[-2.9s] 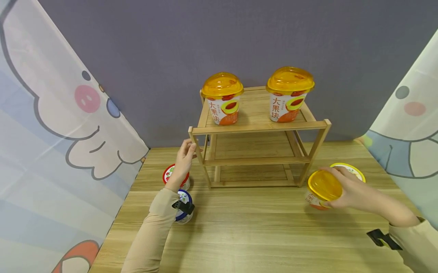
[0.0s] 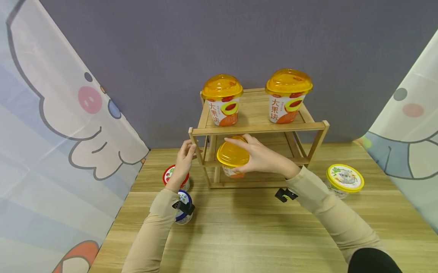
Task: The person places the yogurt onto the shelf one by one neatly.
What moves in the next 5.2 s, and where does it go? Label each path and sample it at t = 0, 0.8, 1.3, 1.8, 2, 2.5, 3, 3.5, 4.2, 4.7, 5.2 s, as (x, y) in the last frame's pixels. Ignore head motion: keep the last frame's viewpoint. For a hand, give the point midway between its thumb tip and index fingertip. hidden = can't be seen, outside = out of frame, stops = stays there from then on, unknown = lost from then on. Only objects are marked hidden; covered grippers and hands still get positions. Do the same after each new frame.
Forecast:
peach yogurt cup with orange domed lid: (233, 157) (231, 153) (229, 150) (229, 148) stops
right hand: (229, 156) (227, 149) (229, 146) (230, 141) (230, 140) (230, 137) (229, 138) (234, 139) (254, 146) (272, 161) (298, 172)

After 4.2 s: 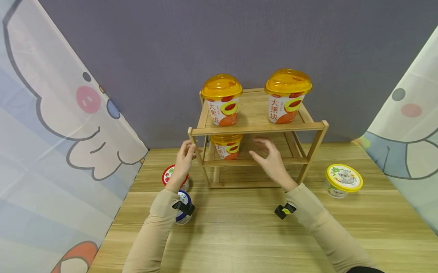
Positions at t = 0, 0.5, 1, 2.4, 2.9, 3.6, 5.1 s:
right hand: (253, 146) (272, 161) (297, 172) (345, 177) (343, 178) (345, 181) (347, 181)

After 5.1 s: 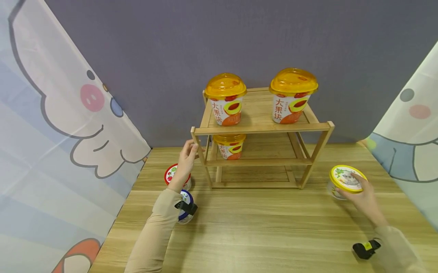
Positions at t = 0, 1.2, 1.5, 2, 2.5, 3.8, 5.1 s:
white yogurt cup with yellow-rimmed lid: (346, 182) (349, 178) (348, 177) (342, 178) (331, 179) (295, 159) (279, 150)
right hand: (352, 183) (354, 180) (352, 178) (347, 180) (337, 181) (296, 158) (279, 147)

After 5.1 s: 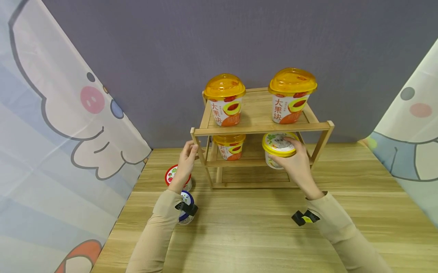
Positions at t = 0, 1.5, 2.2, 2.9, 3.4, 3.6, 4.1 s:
right hand: (279, 147) (277, 134) (277, 135) (280, 139) (290, 145) (296, 147) (317, 150)

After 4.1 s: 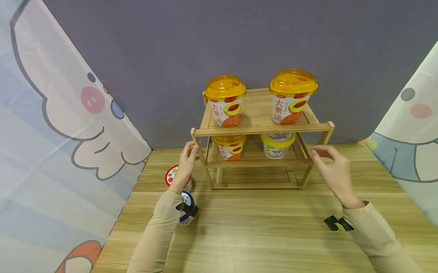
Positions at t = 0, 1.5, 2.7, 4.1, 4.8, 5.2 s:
left hand: (197, 145) (197, 145) (197, 145) (193, 170) (187, 193) (182, 201)
right hand: (317, 151) (334, 138) (326, 140) stops

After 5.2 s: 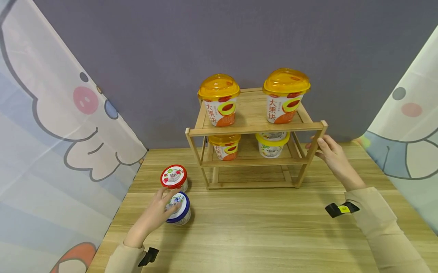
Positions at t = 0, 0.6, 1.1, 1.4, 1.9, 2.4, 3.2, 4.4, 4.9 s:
white yogurt cup with blue-rimmed lid: (177, 209) (176, 208) (182, 206) (188, 204) (191, 201) (190, 202) (192, 201) (224, 188) (240, 187)
left hand: (177, 201) (177, 212) (184, 211) (190, 208) (194, 205) (190, 210) (192, 207) (227, 195) (246, 194)

